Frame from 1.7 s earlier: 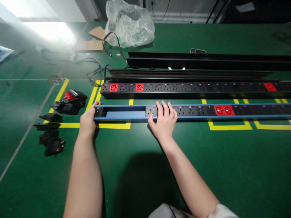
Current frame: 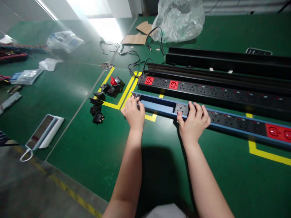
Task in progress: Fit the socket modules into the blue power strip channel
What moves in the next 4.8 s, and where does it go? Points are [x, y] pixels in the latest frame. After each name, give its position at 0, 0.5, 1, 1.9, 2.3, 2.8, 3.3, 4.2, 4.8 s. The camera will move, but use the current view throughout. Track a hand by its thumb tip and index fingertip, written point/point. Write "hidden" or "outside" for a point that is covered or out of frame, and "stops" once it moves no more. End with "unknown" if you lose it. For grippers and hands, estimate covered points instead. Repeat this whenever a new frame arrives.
black socket module: [136, 97] [138, 98] [141, 99] [142, 99] [143, 98] [143, 99] [144, 99] [145, 100] [146, 100]
left hand: [140, 103]/[140, 99] [140, 104]/[141, 100] [141, 104]/[143, 100] [142, 104]/[144, 100] [144, 104]/[145, 101] [145, 104]/[147, 102] [146, 104]/[148, 102] stops

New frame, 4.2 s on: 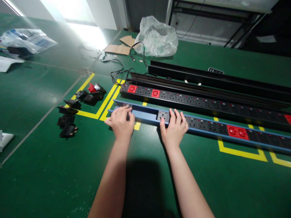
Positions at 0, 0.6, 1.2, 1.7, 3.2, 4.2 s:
black socket module: [128, 108] [129, 108] [130, 108] [131, 108] [135, 109] [136, 109]
left hand: [129, 112]/[132, 110] [130, 112]/[133, 110] [131, 112]/[134, 110] [132, 113]/[135, 111] [136, 114]/[139, 112] [136, 114]/[140, 112]

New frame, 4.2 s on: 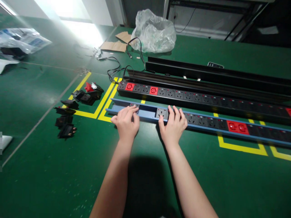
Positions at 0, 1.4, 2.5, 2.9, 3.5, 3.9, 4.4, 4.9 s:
black socket module: [135, 107] [139, 109] [143, 110] [145, 110] [146, 111] [148, 111] [152, 112] [151, 112]
left hand: [135, 112]/[138, 110] [136, 114]/[141, 111] [140, 114]/[145, 112] [141, 115]/[146, 112] [143, 115]/[148, 113] [145, 116]/[149, 113] [146, 116]/[151, 113] [136, 113]/[139, 109]
right hand: [162, 116]/[169, 107] [162, 116]/[169, 107] [163, 116]/[169, 107] [167, 116]/[169, 107] [166, 116]/[169, 107] [166, 116]/[169, 107] [162, 116]/[166, 105] [149, 121]/[150, 108]

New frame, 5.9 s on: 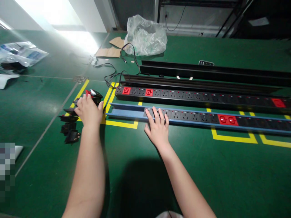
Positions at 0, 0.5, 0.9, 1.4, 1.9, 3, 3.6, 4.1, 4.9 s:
black socket module: [102, 104] [106, 106] [105, 106] [104, 106] [105, 108] [109, 108] [110, 109] [111, 109] [116, 108]
left hand: [103, 103]/[93, 96] [105, 110]/[105, 106] [108, 108]/[101, 99] [98, 103]/[103, 103] [98, 103]/[106, 103] [102, 103]/[108, 104] [107, 107]/[110, 104] [108, 106]/[109, 103] [115, 112]/[118, 109]
right hand: [148, 124]/[147, 111] [148, 124]/[147, 111] [148, 124]/[147, 110] [149, 124]/[147, 110] [149, 124]/[147, 111] [148, 125]/[147, 111] [147, 124]/[146, 110] [147, 124]/[146, 110] [162, 117]/[165, 106]

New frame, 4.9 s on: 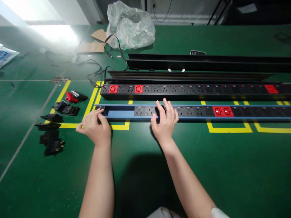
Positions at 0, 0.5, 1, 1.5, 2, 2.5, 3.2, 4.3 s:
black socket module: [100, 110] [101, 111] [103, 111] [104, 112] [105, 111] [107, 111] [109, 111] [116, 111]
left hand: [99, 115]/[103, 111] [102, 115]/[105, 111] [104, 115]/[107, 111] [105, 115]/[108, 111] [107, 114]/[110, 111] [109, 114]/[112, 111] [109, 115]/[113, 112] [115, 115]/[119, 113]

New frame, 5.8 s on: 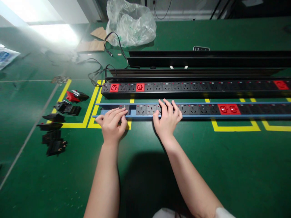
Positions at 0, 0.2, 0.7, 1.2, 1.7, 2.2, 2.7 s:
black socket module: [124, 110] [125, 110] [127, 110] [128, 110] [129, 110] stops

